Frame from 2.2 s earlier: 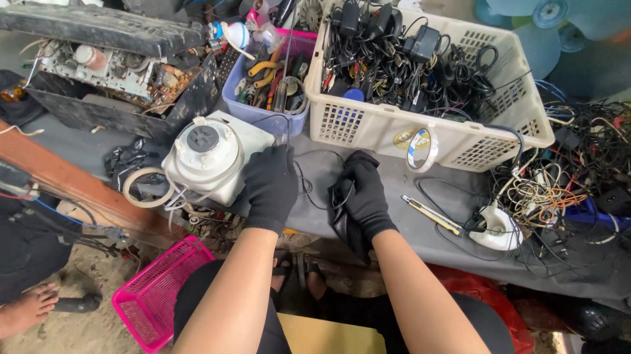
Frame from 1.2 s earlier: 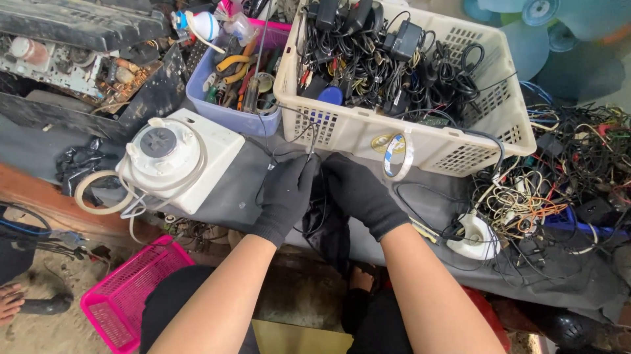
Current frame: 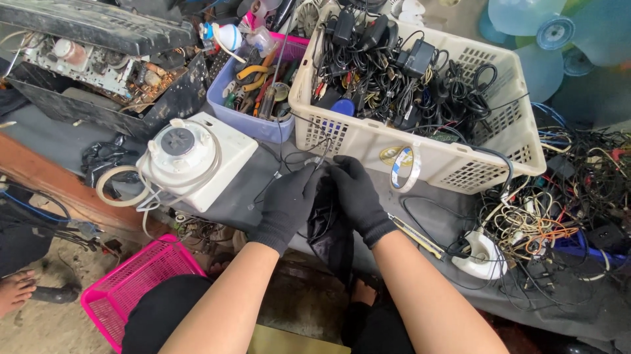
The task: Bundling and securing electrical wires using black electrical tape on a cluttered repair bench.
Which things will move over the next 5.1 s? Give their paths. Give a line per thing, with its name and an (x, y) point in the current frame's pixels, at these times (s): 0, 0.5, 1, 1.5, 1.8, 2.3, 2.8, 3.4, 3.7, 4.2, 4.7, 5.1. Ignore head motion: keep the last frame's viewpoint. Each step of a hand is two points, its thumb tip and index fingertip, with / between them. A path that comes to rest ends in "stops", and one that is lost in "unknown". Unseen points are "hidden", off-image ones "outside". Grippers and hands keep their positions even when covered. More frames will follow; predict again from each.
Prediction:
thin black cable: (314, 171) (318, 174) (310, 163) (292, 179) (298, 174) (308, 176) (307, 178) (310, 176) (312, 176) (310, 177) stops
left hand: (322, 175)/(317, 168) (317, 186)/(318, 181) (312, 167)/(310, 163) (284, 159)/(285, 157) (288, 158)/(272, 135) (312, 173)/(316, 165) (307, 171)/(313, 161) (310, 168)/(313, 163) (315, 172)/(321, 163) (317, 171)/(320, 158) (315, 165)/(319, 161) (315, 172)/(313, 160)
right hand: (331, 169)/(334, 161) (328, 173)/(325, 163) (313, 155)/(315, 153) (350, 135)/(347, 137) (311, 151)/(310, 156) (307, 173)/(302, 169) (310, 189)/(300, 179) (321, 167)/(320, 154) (316, 163)/(318, 149) (318, 166)/(317, 159) (321, 171)/(318, 163) (313, 176)/(310, 167)

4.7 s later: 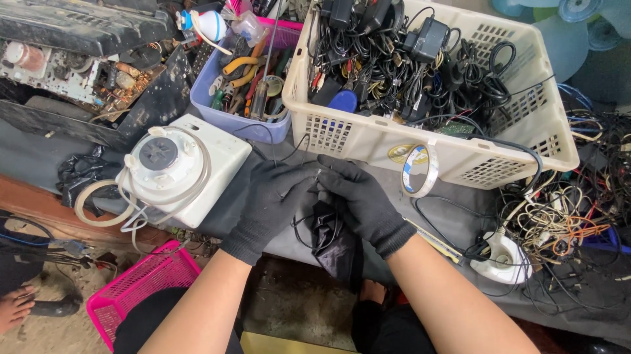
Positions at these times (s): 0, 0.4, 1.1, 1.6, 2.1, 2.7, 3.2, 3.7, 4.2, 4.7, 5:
thin black cable: (312, 187) (308, 186) (307, 185) (311, 184) (308, 185) (308, 183) (302, 186) (295, 190) (293, 193) stops
left hand: (317, 175)/(322, 171) (317, 183)/(315, 169) (305, 173)/(296, 141) (321, 184)/(309, 146) (327, 190)/(320, 154) (314, 182)/(315, 176) (309, 179)/(313, 177) (309, 213)/(303, 202) (295, 206)/(292, 179) (294, 221)/(299, 199) (302, 225)/(298, 221)
right hand: (323, 178)/(320, 167) (315, 185)/(311, 174) (309, 179)/(311, 171) (318, 180)/(316, 185) (325, 164)/(319, 169) (315, 180)/(309, 181) (311, 194)/(301, 186) (318, 190)/(311, 187) (298, 218)/(289, 182) (288, 220)/(293, 200) (292, 210)/(295, 193)

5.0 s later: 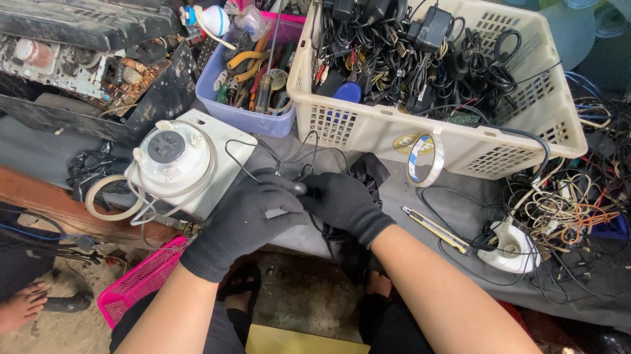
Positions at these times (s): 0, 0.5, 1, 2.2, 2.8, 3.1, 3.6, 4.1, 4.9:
thin black cable: (296, 184) (299, 181) (297, 179) (303, 178) (305, 171) (314, 167) (318, 171) (312, 176) (319, 177)
left hand: (308, 215)/(305, 211) (295, 252)/(257, 257) (297, 184)/(275, 170) (285, 143)/(288, 157) (299, 156)/(297, 168) (312, 161)/(313, 147) (314, 161)/(305, 169) (298, 168)/(287, 180) (321, 160)/(320, 165)
right hand: (298, 202)/(300, 186) (298, 196)/(298, 183) (297, 194)/(299, 184) (319, 181)/(318, 174) (323, 147)/(320, 156) (345, 139)/(337, 162) (352, 139)/(350, 152) (344, 157)/(334, 135) (331, 149)/(322, 165)

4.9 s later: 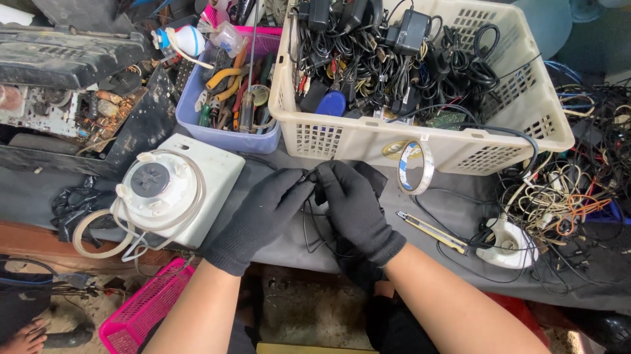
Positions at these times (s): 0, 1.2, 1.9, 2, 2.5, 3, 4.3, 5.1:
thin black cable: (310, 197) (324, 182) (313, 201) (312, 201) (311, 200) (306, 203) (304, 204) (312, 205)
left hand: (310, 181)/(310, 185) (316, 188)/(317, 179) (312, 193)/(310, 171) (311, 192)/(304, 159) (313, 200)/(307, 157) (295, 172)/(300, 155) (300, 177)/(298, 156) (318, 182)/(316, 176)
right hand: (319, 167)/(313, 184) (341, 149)/(324, 152) (318, 160)/(313, 169) (312, 169)/(311, 175) (324, 166)/(318, 182) (318, 158)/(309, 169) (307, 185)/(307, 200) (317, 160)/(305, 170)

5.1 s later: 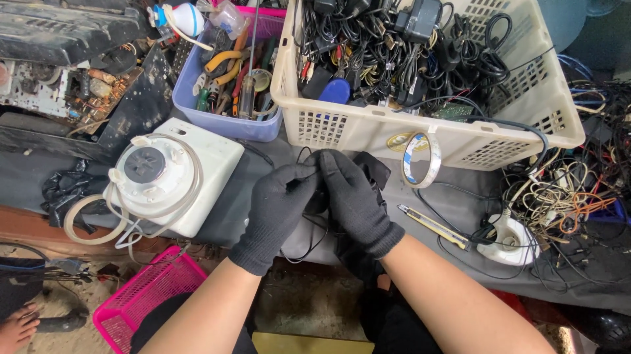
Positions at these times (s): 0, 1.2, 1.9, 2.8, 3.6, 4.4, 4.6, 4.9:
thin black cable: (314, 197) (304, 199) (317, 202) (329, 194) (329, 180) (321, 185) (320, 185) (317, 192)
left hand: (320, 174)/(318, 167) (292, 152)/(293, 144) (322, 176)/(320, 170) (326, 186)/(325, 166) (341, 177)/(335, 169) (328, 185)/(329, 183) (328, 185)/(328, 180) (321, 157)/(325, 165)
right hand: (320, 151)/(306, 161) (308, 161)/(307, 181) (323, 152)/(309, 153) (352, 132)/(333, 142) (338, 128)/(320, 148) (328, 147)/(309, 150) (314, 148)/(300, 159) (309, 141)/(299, 155)

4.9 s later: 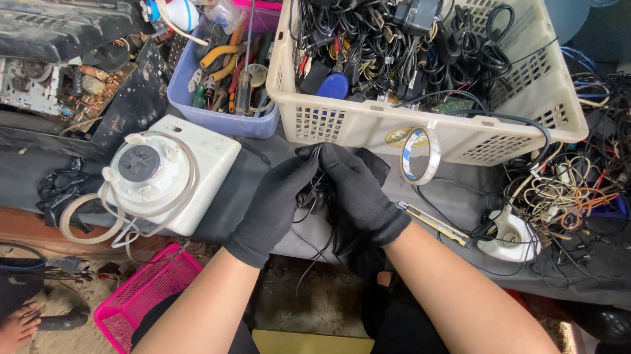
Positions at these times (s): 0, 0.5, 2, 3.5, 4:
thin black cable: (314, 189) (311, 189) (304, 188) (300, 193) (302, 199)
left hand: (318, 152)/(322, 161) (304, 155)/(304, 154) (299, 151)/(297, 144) (297, 154)/(303, 164) (301, 159)/(307, 161)
right hand: (305, 136)/(295, 151) (307, 148)/(305, 161) (297, 153)/(289, 148) (288, 181)/(286, 157) (294, 182)/(297, 170)

